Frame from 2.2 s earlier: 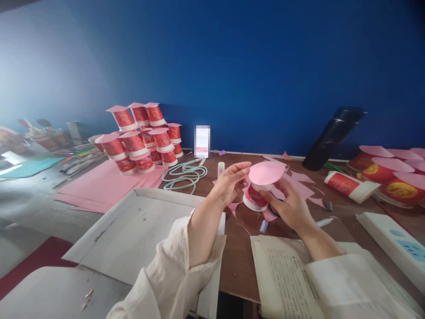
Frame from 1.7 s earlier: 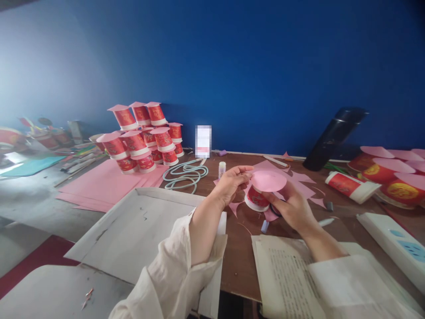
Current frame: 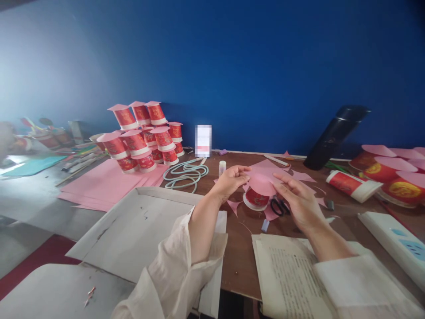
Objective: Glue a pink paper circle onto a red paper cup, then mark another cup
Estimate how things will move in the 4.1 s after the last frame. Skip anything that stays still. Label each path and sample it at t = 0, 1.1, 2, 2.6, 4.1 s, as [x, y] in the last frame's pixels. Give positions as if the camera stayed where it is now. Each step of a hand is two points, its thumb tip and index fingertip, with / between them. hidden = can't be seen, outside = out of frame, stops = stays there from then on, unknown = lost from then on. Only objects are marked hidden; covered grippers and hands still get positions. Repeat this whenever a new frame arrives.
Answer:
left hand: [250, 177]/[251, 171] [256, 178]/[252, 178] stops
right hand: [275, 182]/[273, 175] [272, 183]/[269, 177] [271, 183]/[267, 183] [269, 182]/[270, 187] [269, 182]/[267, 186]

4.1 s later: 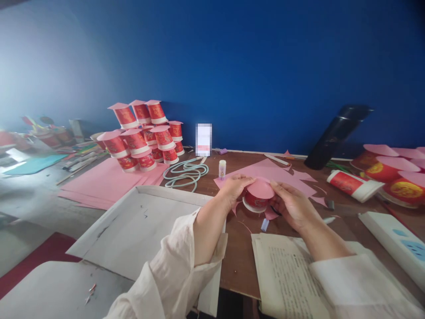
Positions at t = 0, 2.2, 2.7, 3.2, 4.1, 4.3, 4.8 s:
right hand: [269, 181]/[266, 185] [264, 190]/[261, 182] [269, 183]/[263, 183] [277, 180]/[275, 175] [267, 188]/[261, 176] [265, 188]/[261, 176] [263, 188]/[261, 176]

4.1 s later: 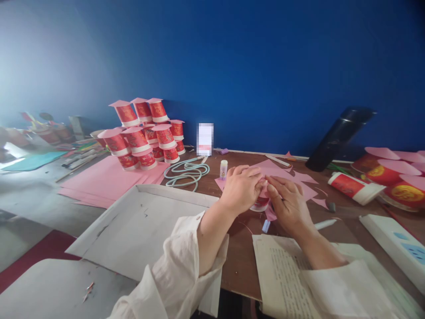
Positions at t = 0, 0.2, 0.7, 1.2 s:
left hand: [266, 182]/[269, 178] [265, 181]/[268, 178] [264, 180]/[266, 178] [263, 174]/[257, 159]
right hand: [270, 189]/[263, 177] [268, 189]/[263, 177] [265, 189]/[263, 177] [281, 186]/[282, 169]

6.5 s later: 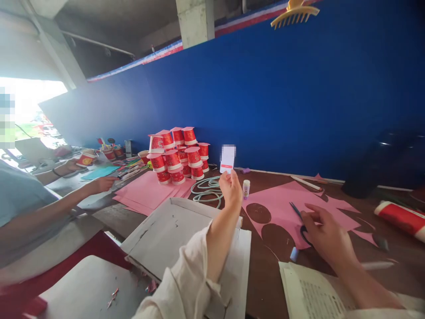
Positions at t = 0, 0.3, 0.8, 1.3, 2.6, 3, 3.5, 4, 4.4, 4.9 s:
red paper cup: [402, 219] [402, 219] [402, 219] [402, 219] [402, 219] [402, 219] [385, 207] [369, 197] [321, 196] [304, 199]
red paper cup: hidden hidden hidden hidden hidden hidden hidden [405, 209] [347, 202] [329, 202]
right hand: [302, 212]/[304, 206] [301, 213]/[301, 206] [297, 214]/[297, 207] [297, 217]/[296, 209] [321, 214]/[315, 212] [315, 222]/[313, 215] unknown

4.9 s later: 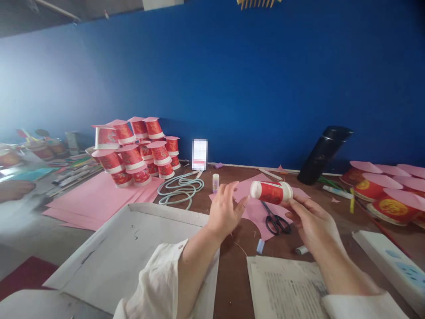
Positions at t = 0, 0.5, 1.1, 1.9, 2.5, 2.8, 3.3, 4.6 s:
red paper cup: [269, 192] [257, 197] [250, 192] [256, 199] [258, 200] [259, 200] [255, 200] [251, 200]
red paper cup: [289, 194] [276, 198] [288, 190] [313, 189] [341, 198] stops
left hand: [245, 196]/[237, 182] [250, 200]/[242, 190] [244, 194]/[235, 188] [250, 200]/[240, 192] [251, 205]/[243, 191] [253, 207]/[244, 191] [251, 206]/[244, 187] [252, 204]/[248, 190]
right hand: [287, 199]/[287, 194] [274, 206]/[270, 198] [299, 201]/[299, 198] [307, 196]/[316, 193] [274, 203]/[270, 208] [272, 204]/[270, 208] [269, 206]/[267, 205] unknown

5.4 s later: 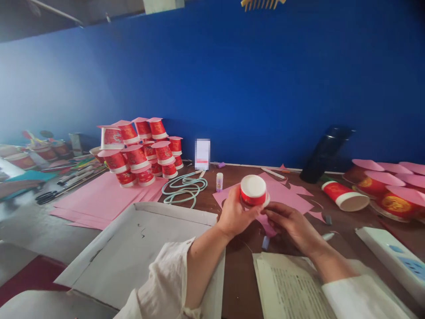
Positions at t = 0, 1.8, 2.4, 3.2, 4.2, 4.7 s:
red paper cup: [254, 192] [253, 192] [248, 189] [248, 179] [263, 183] [264, 179]
white marker pen: [325, 237] [323, 208] [302, 187] [302, 199] [298, 201] [296, 203]
left hand: [265, 204]/[250, 186] [263, 204]/[251, 193] [258, 201]/[246, 193] [252, 181]/[251, 184] [259, 184]/[258, 182] [263, 193]/[263, 194]
right hand: [267, 211]/[263, 208] [315, 211]/[311, 210] [293, 186]/[289, 186] [288, 194]/[288, 186] [280, 193]/[287, 191] [276, 193]/[283, 192]

